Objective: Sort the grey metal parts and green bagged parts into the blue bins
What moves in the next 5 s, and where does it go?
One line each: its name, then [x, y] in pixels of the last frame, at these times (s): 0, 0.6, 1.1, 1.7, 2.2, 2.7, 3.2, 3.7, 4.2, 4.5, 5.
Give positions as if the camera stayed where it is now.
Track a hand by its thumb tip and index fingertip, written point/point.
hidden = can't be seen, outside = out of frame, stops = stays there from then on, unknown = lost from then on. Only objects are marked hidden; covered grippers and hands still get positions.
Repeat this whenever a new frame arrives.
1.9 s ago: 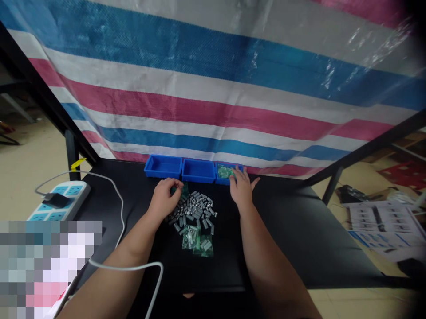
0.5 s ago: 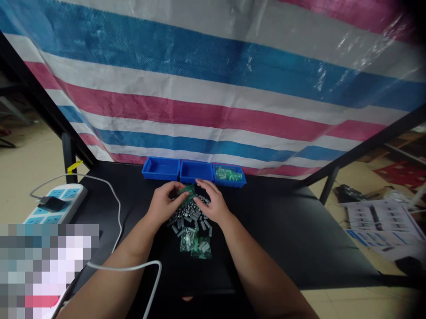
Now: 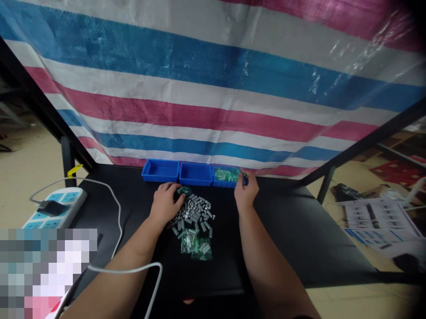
green bag of parts: [184, 191] [184, 191] [184, 190] [224, 175] [224, 172] [226, 172] [227, 173] [227, 173] hidden hidden hidden
green bag of parts: [190, 241] [190, 241] [190, 241] [190, 241] [190, 241] [190, 241] [190, 241] [193, 237] [229, 174] stops
left hand: [183, 194]/[182, 187] [183, 196]/[183, 190] [182, 193]/[182, 183] [186, 193]/[186, 190] [185, 195]/[187, 196] [184, 195]/[186, 195] [183, 194]/[185, 194] stops
right hand: [241, 174]/[240, 171] [230, 176]/[230, 172] [227, 179]/[229, 171] [227, 178]/[222, 173] [221, 179]/[220, 176] [219, 178]/[217, 174] [199, 219]/[200, 210] [191, 237]/[191, 230] [235, 178]/[234, 176] [235, 180]/[233, 179] [210, 216]/[212, 208]

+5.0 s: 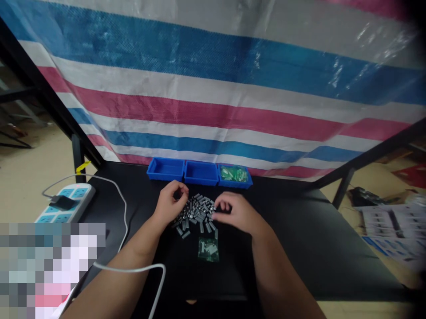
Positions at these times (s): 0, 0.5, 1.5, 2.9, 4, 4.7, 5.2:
green bag of parts: [208, 250] [209, 249] [235, 174] stops
pile of grey metal parts: [197, 214] [197, 214] [197, 214] [196, 235] [200, 216] stops
left hand: [186, 192]/[187, 193] [187, 193]/[189, 193] [186, 194]/[189, 193] [192, 238]/[190, 199] [196, 225]/[200, 196] [198, 215]/[200, 200] [195, 214]/[200, 206]
right hand: [215, 217]/[217, 209] [209, 251]/[210, 244] [226, 182]/[224, 179] [195, 244]/[203, 201] [198, 222]/[196, 199] [199, 210]/[198, 201] [203, 204]/[203, 200]

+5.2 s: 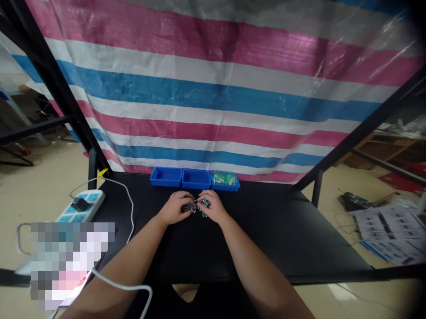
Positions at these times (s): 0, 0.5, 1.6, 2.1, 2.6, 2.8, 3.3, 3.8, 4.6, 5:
pile of grey metal parts: [196, 206] [197, 201] [182, 196] stops
left hand: [192, 212]/[195, 205] [193, 209]/[194, 207] [190, 201]/[191, 201] [187, 197]/[187, 198] [187, 197]/[188, 199] [188, 197]/[189, 197] [185, 199]/[186, 192] [181, 201]/[185, 199] [184, 200]/[185, 199] [186, 199]/[188, 196]
right hand: [199, 203]/[198, 201] [204, 189]/[204, 186] [211, 195]/[206, 193] [209, 190]/[206, 189] [202, 186]/[201, 181] [195, 195]/[193, 191] [194, 190]/[197, 192] [189, 199]/[187, 196] [192, 192]/[191, 189] [187, 198]/[187, 194]

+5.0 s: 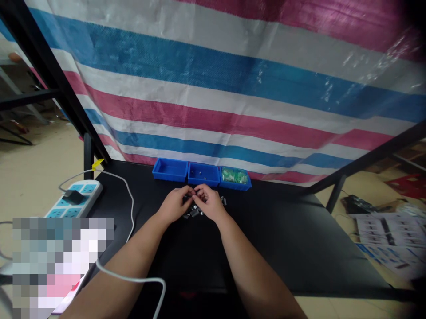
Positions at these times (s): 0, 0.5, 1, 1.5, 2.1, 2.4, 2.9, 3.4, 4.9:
right hand: [194, 197]/[193, 193] [203, 185]/[203, 179] [197, 196]/[192, 191] [203, 185]/[201, 184] [202, 195]/[199, 192] [196, 202]/[195, 200] [198, 202]/[195, 202] [204, 192]/[202, 187] [197, 203]/[194, 201]

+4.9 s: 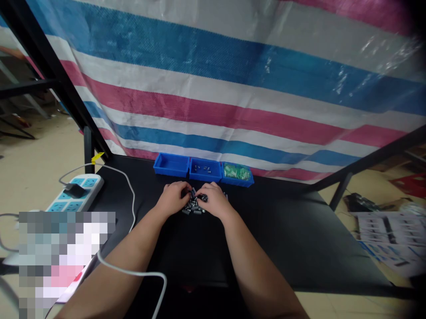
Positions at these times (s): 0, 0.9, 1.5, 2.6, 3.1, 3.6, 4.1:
right hand: [198, 199]/[196, 197] [209, 180]/[212, 173] [212, 198]/[209, 198] [215, 189]/[213, 187] [214, 195]/[212, 193] [213, 194]/[212, 193] [212, 178]/[213, 176]

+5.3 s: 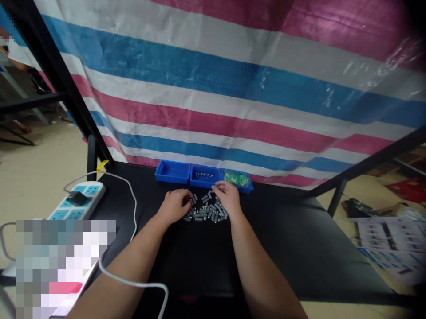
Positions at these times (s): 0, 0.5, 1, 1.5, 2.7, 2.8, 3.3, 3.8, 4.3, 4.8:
right hand: [212, 187]/[214, 185] [218, 196]/[217, 195] [215, 194]/[214, 194] [212, 190]/[212, 191] [224, 168]/[225, 168] [222, 168]/[224, 169] [214, 171]/[216, 172] [219, 195]/[221, 196] [218, 194]/[220, 194] [216, 183]/[215, 184]

